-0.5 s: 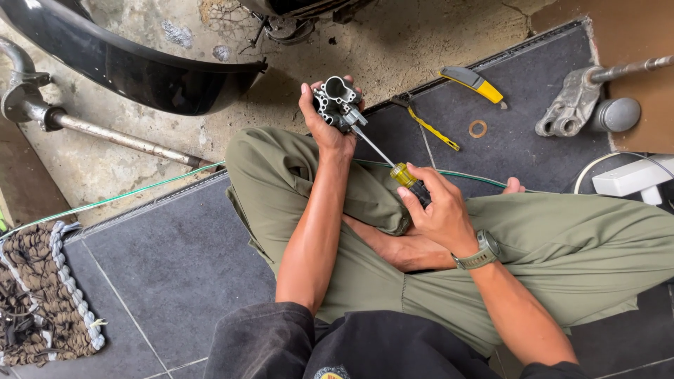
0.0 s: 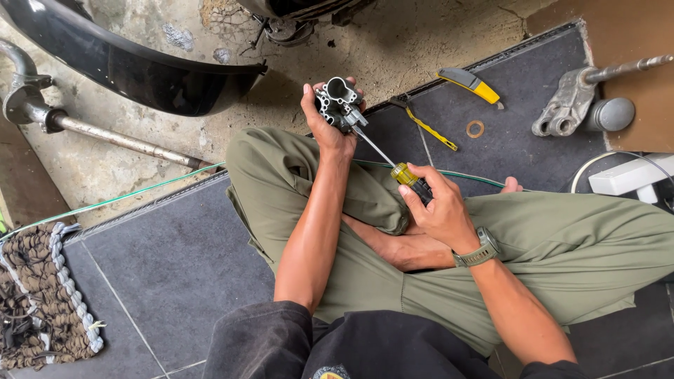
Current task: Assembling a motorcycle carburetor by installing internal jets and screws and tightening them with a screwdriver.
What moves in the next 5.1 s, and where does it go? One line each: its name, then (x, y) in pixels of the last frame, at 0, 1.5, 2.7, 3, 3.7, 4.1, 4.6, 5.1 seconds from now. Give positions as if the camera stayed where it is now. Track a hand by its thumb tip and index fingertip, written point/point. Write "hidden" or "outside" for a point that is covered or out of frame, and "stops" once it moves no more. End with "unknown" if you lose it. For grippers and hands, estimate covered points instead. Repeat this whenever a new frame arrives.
metal carburetor body: (339, 104) (340, 101) (338, 98) (336, 97) (344, 94) (385, 114) (394, 119) (392, 115)
yellow and black screwdriver: (400, 173) (403, 171) (396, 176) (389, 180) (418, 165) (477, 121) (475, 126) (472, 126)
left hand: (303, 84)/(323, 84) (299, 81)/(323, 86) (295, 80)/(319, 72) (296, 84)/(324, 82) (297, 80)/(333, 73) (368, 93)/(358, 93) (373, 99)/(375, 98) (365, 94)/(373, 91)
right hand: (402, 189)/(409, 169) (404, 185)/(406, 166) (394, 197)/(396, 170) (388, 195)/(384, 169) (422, 180)/(416, 153) (477, 139)/(484, 113) (480, 142)/(484, 121) (408, 155)/(411, 141)

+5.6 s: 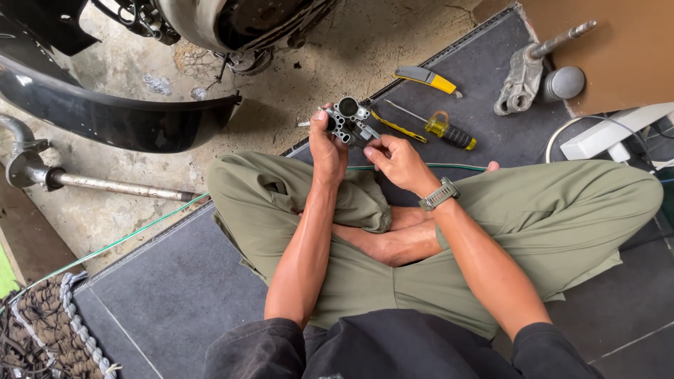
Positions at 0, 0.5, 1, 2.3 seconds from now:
right hand: (368, 151)/(368, 153) (367, 148)/(369, 155) (367, 149)/(368, 154) (375, 145)/(376, 135)

